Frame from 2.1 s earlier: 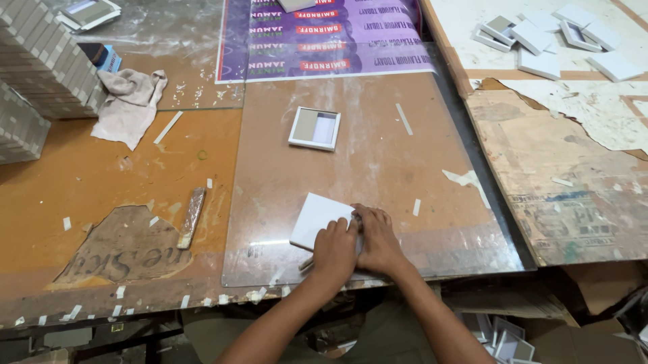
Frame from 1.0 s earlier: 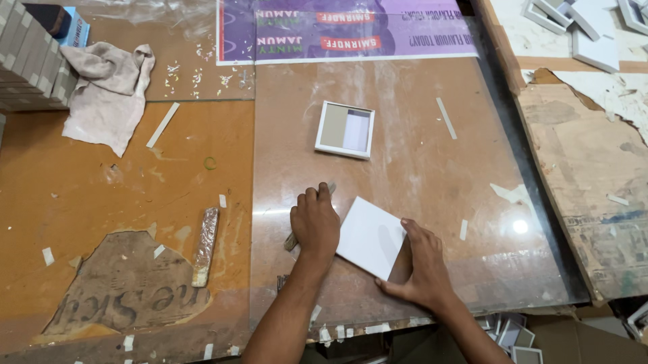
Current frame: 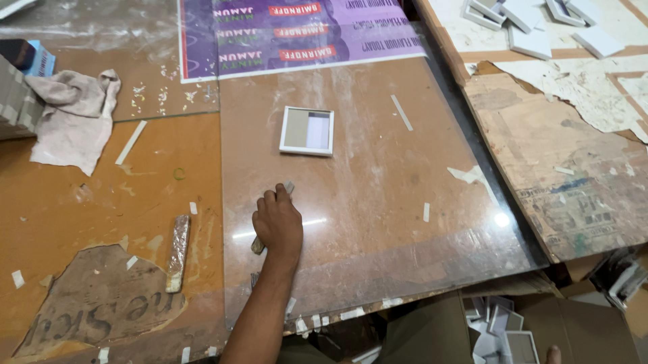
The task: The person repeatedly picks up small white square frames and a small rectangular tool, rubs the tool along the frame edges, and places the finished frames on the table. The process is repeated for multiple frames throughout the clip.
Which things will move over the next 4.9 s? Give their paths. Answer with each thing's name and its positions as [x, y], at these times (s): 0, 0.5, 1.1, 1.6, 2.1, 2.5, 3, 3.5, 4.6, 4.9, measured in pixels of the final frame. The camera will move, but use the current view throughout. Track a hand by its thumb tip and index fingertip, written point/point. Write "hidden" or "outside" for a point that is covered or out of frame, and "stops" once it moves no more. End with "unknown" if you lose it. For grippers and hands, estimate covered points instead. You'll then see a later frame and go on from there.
white square cardboard frame: [307, 131] [307, 131] [281, 142] [280, 143] [269, 153] [271, 165] [257, 176] [323, 228] [310, 249] [306, 244]
small flat rectangular rubbing tool: [272, 217] [261, 214] [248, 215] [252, 209] [236, 202] [236, 212] [228, 219] [234, 216] [257, 235] [267, 242]
left hand: [287, 196]/[279, 185] [274, 194]/[269, 182] [260, 198]/[252, 190] [267, 192]/[258, 182] [246, 191]/[232, 175] [245, 193]/[232, 179] [242, 194]/[233, 182] [245, 192]/[235, 194] [322, 271]/[325, 248] [283, 231]/[277, 214]
right hand: [534, 322]/[582, 325] [324, 190]/[325, 163] [271, 171]/[275, 153] [271, 170]/[274, 156] [267, 168]/[268, 150] [265, 170]/[266, 151] [272, 172]/[259, 167] [343, 245]/[336, 222] [326, 278]/[319, 271] [322, 283]/[314, 273]

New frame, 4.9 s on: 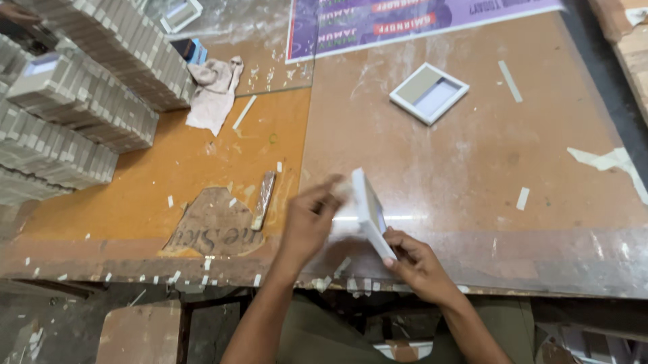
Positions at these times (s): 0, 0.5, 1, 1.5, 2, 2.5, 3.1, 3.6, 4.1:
white square cardboard frame: [372, 215] [368, 223] [368, 222] [380, 226] [385, 220] [384, 228] [375, 224] [381, 216] [381, 242]
small flat rectangular rubbing tool: [326, 202] [375, 223] [387, 246] [368, 244] [413, 267] [407, 256] [376, 222] [391, 242] [347, 191]
left hand: [342, 194]/[341, 177] [379, 233]/[375, 214] [378, 248]/[382, 229] [374, 240]/[368, 236] [406, 271]/[410, 262] [401, 258]/[401, 244] [379, 229]/[371, 217] [389, 248]/[387, 230] [354, 193]/[352, 180]
right hand: [383, 259]/[377, 246] [374, 269]/[387, 247] [388, 263]/[385, 256] [380, 279]/[381, 230] [377, 278]/[379, 234] [398, 282]/[383, 243] [372, 269]/[374, 246] [391, 261]/[387, 242] [397, 285]/[386, 246]

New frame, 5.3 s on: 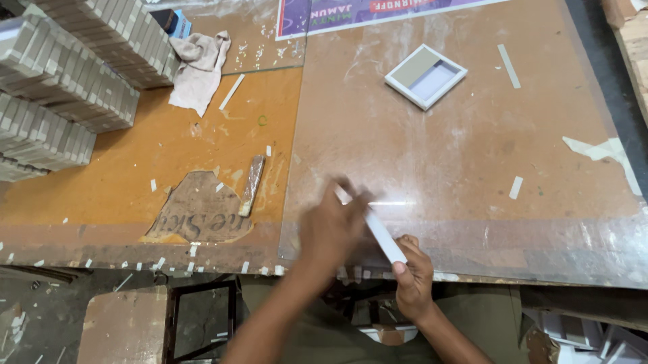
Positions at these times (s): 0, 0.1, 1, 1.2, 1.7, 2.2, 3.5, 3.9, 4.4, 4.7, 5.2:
white square cardboard frame: [379, 230] [372, 239] [377, 233] [380, 233] [377, 236] [385, 239] [365, 229] [377, 239] [368, 224] [360, 212] [352, 210]
small flat rectangular rubbing tool: [354, 205] [319, 166] [348, 232] [357, 236] [351, 233] [364, 238] [396, 242] [372, 207] [358, 249] [354, 211] [366, 236]
left hand: [367, 206]/[374, 195] [331, 166]/[327, 160] [354, 204]/[349, 204] [364, 205]/[362, 207] [353, 203]/[348, 204] [369, 202]/[362, 205] [409, 216]/[402, 210] [377, 207]/[389, 198] [391, 251]/[401, 240] [375, 216]/[390, 202] [387, 235]/[394, 216]
right hand: [395, 266]/[381, 255] [384, 275]/[375, 256] [376, 270]/[404, 200] [374, 270]/[401, 205] [376, 272]/[403, 208] [378, 273]/[412, 209] [394, 275]/[413, 206] [392, 276]/[419, 200] [391, 268]/[410, 202] [389, 268]/[403, 217] [395, 237]/[401, 227]

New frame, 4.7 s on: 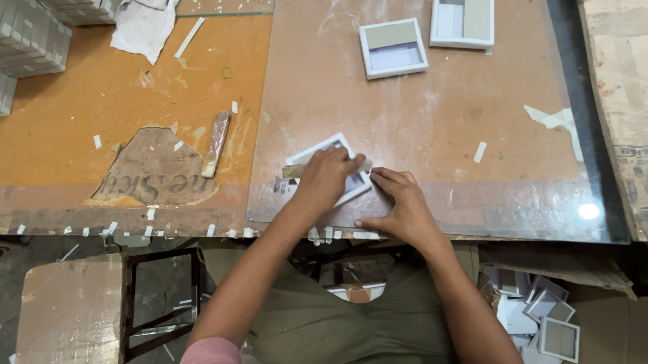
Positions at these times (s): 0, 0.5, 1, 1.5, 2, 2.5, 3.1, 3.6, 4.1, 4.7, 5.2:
white square cardboard frame: [332, 170] [323, 168] [335, 167] [330, 164] [328, 174] [327, 178] [333, 183] [353, 176] [355, 191] [345, 232] [322, 203]
small flat rectangular rubbing tool: [326, 169] [338, 194] [318, 161] [318, 174] [308, 172] [301, 196] [296, 225] [275, 226] [356, 240] [304, 182] [344, 231]
left hand: [347, 174]/[363, 159] [359, 192]/[367, 173] [333, 149]/[344, 134] [315, 185]/[320, 164] [297, 183]/[304, 160] [294, 207]/[303, 187] [293, 232]/[305, 211] [283, 225]/[275, 206] [386, 245]/[372, 209] [315, 182]/[306, 167] [360, 232]/[348, 213]
right hand: [361, 225]/[375, 174] [367, 195]/[373, 185] [361, 190]/[368, 184] [364, 188]/[371, 185] [336, 215]/[342, 192] [330, 215]/[348, 201] [333, 215]/[353, 204] [386, 209]/[379, 203] [372, 256]/[375, 219] [357, 270]/[352, 251] [368, 233]/[350, 230]

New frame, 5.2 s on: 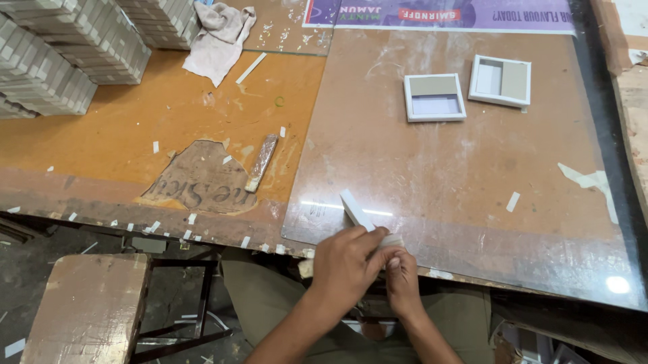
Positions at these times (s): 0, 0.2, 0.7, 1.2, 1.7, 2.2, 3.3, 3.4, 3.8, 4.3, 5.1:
white square cardboard frame: [359, 217] [362, 230] [371, 250] [361, 255] [355, 226] [365, 212] [528, 320] outside outside stops
white square cardboard frame: [434, 97] [434, 97] [434, 97] [434, 97] [434, 97] [434, 97] [434, 97] [434, 97] [434, 97] [424, 99] [391, 204]
small flat rectangular rubbing tool: [377, 246] [323, 199] [372, 231] [334, 228] [373, 235] [339, 185] [339, 275] [341, 272] [315, 229] [311, 200] [382, 234]
left hand: [393, 249]/[382, 230] [340, 181]/[327, 183] [382, 235]/[376, 217] [360, 220]/[360, 213] [376, 241]/[379, 227] [335, 193]/[341, 174] [330, 279]/[337, 266] [333, 278]/[340, 266] [318, 218]/[326, 209] [310, 182]/[316, 176] [368, 244]/[381, 224]
right hand: [393, 256]/[373, 252] [382, 255]/[368, 237] [363, 279]/[368, 235] [358, 292]/[355, 229] [380, 265]/[364, 248] [410, 212]/[431, 199] [494, 347]/[585, 353] outside [472, 292]/[514, 286] [400, 116]/[419, 104] [376, 247]/[393, 229]

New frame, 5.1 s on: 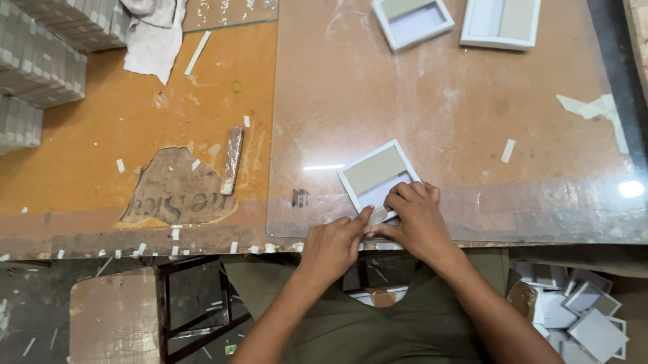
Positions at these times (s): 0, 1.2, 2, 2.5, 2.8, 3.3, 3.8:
white square cardboard frame: [380, 181] [365, 201] [355, 196] [364, 209] [366, 208] [368, 229] [366, 224]
small flat rectangular rubbing tool: [375, 217] [334, 237] [324, 250] [320, 172] [312, 215] [339, 196] [338, 200]
left hand: [362, 230]/[372, 206] [325, 247]/[332, 236] [318, 252]/[331, 243] [345, 177]/[352, 172] [306, 224]/[318, 214] [337, 208]/[333, 189] [332, 206]/[340, 195]
right hand: [370, 233]/[386, 208] [378, 235]/[389, 208] [369, 228]/[350, 191] [353, 246]/[367, 222] [355, 248]/[367, 230] [366, 211]/[353, 226] [369, 203]/[357, 220]

